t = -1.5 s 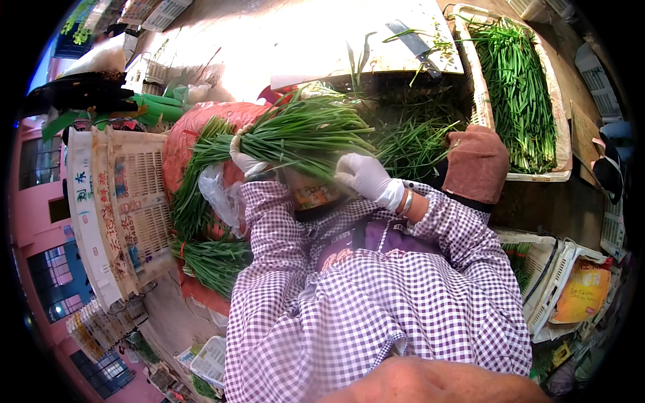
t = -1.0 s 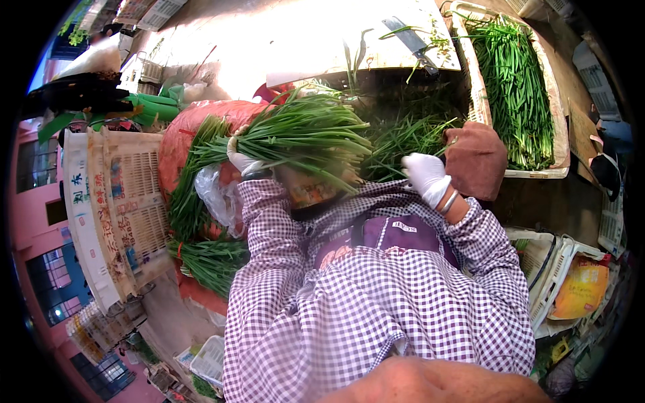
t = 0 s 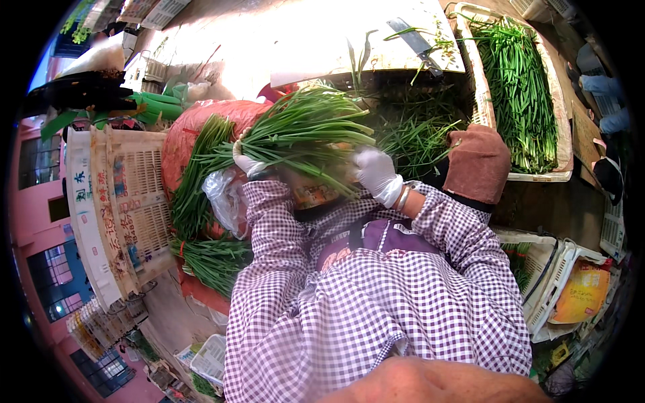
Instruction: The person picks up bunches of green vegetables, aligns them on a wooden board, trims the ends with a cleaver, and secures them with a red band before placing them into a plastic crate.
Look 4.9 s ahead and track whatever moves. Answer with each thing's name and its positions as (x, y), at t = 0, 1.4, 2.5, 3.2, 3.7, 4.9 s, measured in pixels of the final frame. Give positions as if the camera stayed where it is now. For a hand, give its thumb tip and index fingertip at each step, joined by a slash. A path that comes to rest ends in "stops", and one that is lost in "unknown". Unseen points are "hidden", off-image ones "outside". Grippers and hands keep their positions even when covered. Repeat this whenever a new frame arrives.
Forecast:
bunch of long green chives: (290, 136) (290, 136) (289, 142) (289, 147) (286, 148) (278, 153)
left hand: (237, 143)/(240, 134) (240, 143)/(242, 134) (238, 145)/(241, 135) (244, 144)/(248, 137) (238, 144)/(243, 136) (226, 147)/(228, 146)
right hand: (347, 170)/(349, 160) (373, 174)/(375, 170) (349, 170)/(346, 166) (394, 153)/(395, 151) (346, 154)/(340, 136) (366, 132)/(368, 134)

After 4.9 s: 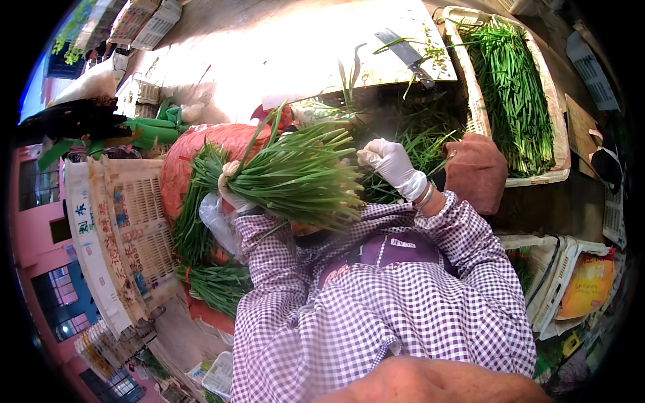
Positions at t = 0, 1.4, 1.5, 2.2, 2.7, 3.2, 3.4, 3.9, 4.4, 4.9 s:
bunch of long green chives: (274, 179) (269, 183) (269, 180) (265, 198) (245, 198) (296, 125) (334, 111) (405, 97) (371, 88) (357, 98)
single chive stalk: hidden (367, 186) (397, 176) hidden hidden hidden hidden hidden hidden hidden
left hand: (222, 177)/(225, 175) (218, 180)/(220, 181) (217, 179)/(221, 180) (220, 196)/(225, 199) (239, 187)/(246, 170) (289, 89)/(290, 84) (316, 59)/(323, 64) (334, 163)/(330, 154) (387, 140)/(392, 126) (383, 123)/(387, 123)
right hand: (361, 155)/(363, 156) (388, 181)/(391, 180) (424, 167)/(428, 167) (313, 142)/(305, 133) (318, 182)/(305, 170) (331, 179)/(304, 161) (348, 152)/(326, 144) (406, 103)/(381, 100) (367, 96)/(362, 96) (378, 155)/(383, 128)

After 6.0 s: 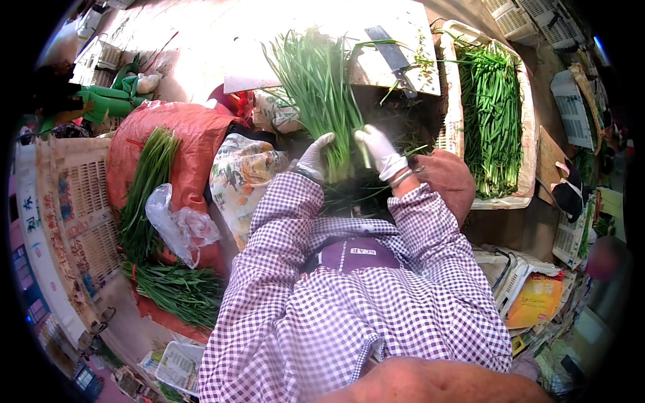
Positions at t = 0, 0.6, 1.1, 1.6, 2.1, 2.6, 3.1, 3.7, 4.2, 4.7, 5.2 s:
bunch of long green chives: (322, 101) (320, 100) (318, 97) (321, 97) (315, 94) (308, 94) (312, 91) (316, 93) (325, 94) stops
left hand: (330, 135)/(342, 134) (318, 130)/(342, 122) (317, 128)/(346, 122) (316, 127)/(336, 120) (307, 122)/(329, 116) (304, 121)/(325, 116) (329, 123)/(342, 121) (333, 132)/(346, 123) (344, 143)/(336, 137) (335, 142)/(311, 143) (349, 144)/(345, 142)
right hand: (357, 133)/(359, 128) (357, 138)/(356, 126) (359, 157)/(354, 151) (370, 191)/(370, 190) (389, 197)/(391, 195) (379, 184)/(381, 184) (333, 151)/(329, 136) (344, 157)/(338, 143) (357, 152)/(350, 141) stops

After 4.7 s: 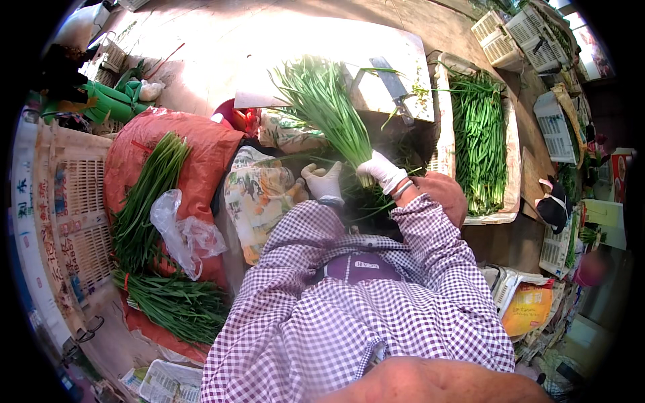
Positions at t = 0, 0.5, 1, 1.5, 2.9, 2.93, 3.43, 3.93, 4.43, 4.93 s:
bunch of long green chives: (331, 116) (330, 114) (355, 122) (373, 157) (393, 172) (392, 172) (392, 179) (393, 180) (399, 184) (397, 164)
left hand: (340, 163)/(318, 163) (354, 165)/(351, 163) (342, 161)/(333, 159) (325, 130)/(343, 125) (366, 175)/(357, 170) (366, 176)/(357, 170) (369, 180)/(360, 172) (367, 185)/(361, 175) (346, 190)/(340, 184) (445, 210)/(453, 144)
right hand: (358, 171)/(354, 162) (358, 172)/(351, 160) (399, 168)/(401, 145) (450, 181)/(442, 162) (463, 193)/(456, 176) (463, 193)/(456, 175) (461, 196)/(452, 177) (460, 197)/(450, 178) (470, 199)/(462, 181) (489, 161)/(477, 139)

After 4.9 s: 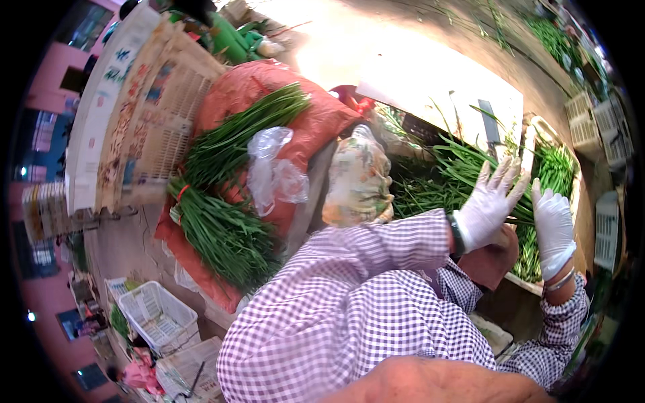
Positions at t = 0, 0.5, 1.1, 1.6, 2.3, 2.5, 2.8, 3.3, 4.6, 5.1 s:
bunch of long green chives: (479, 181) (371, 51) (244, 130) (244, 127) (228, 143) (228, 139) (227, 140) (229, 147) (262, 112) (266, 109)
left hand: (505, 231)/(526, 173) (412, 34)/(438, 7) (252, 125)/(250, 104) (267, 139)/(254, 92) (276, 145)/(260, 107) (275, 139)/(260, 98) (273, 134)/(264, 108) (278, 134)/(269, 111) (262, 106)/(258, 80) (431, 140)/(439, 122)
right hand: (547, 202)/(542, 181) (476, 68)/(458, 34) (324, 91)/(319, 79) (296, 83)/(289, 83) (291, 122)/(269, 97) (288, 117)/(277, 103) (280, 105)/(270, 94) (393, 135)/(390, 125) (528, 236)/(532, 233) (538, 137)/(543, 135)

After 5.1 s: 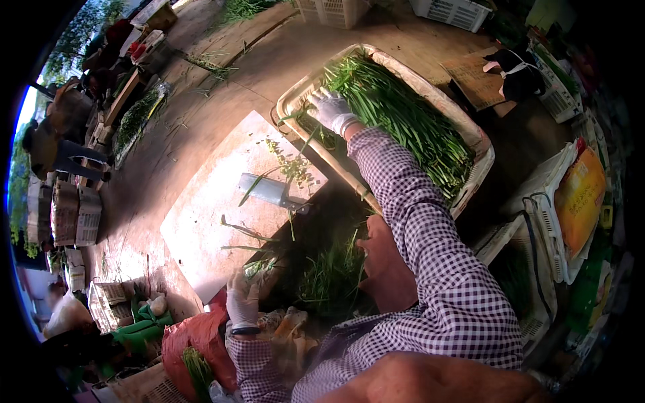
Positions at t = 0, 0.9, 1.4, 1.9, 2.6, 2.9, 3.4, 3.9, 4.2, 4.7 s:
thick bunch of green chives: hidden (349, 119) (358, 119) (339, 128) (324, 134) (333, 137) (347, 157) (339, 162) (359, 176) (350, 210)
left hand: (254, 287)/(241, 270) (271, 264)/(265, 252) (292, 233)/(279, 214) (313, 115)/(298, 97) (316, 138)/(279, 135) (345, 138)/(315, 142) (381, 170)/(348, 152) (366, 169)/(345, 163) (379, 184)/(372, 173) (374, 223)/(366, 212)
right hand: (309, 109)/(311, 97) (360, 96)/(374, 74) (367, 95)/(371, 92) (346, 139)/(341, 128) (305, 94)/(310, 95) (309, 115)/(313, 115) (338, 117)/(335, 120) (309, 143)/(313, 149) (328, 148)/(341, 154) (320, 188)/(327, 185)

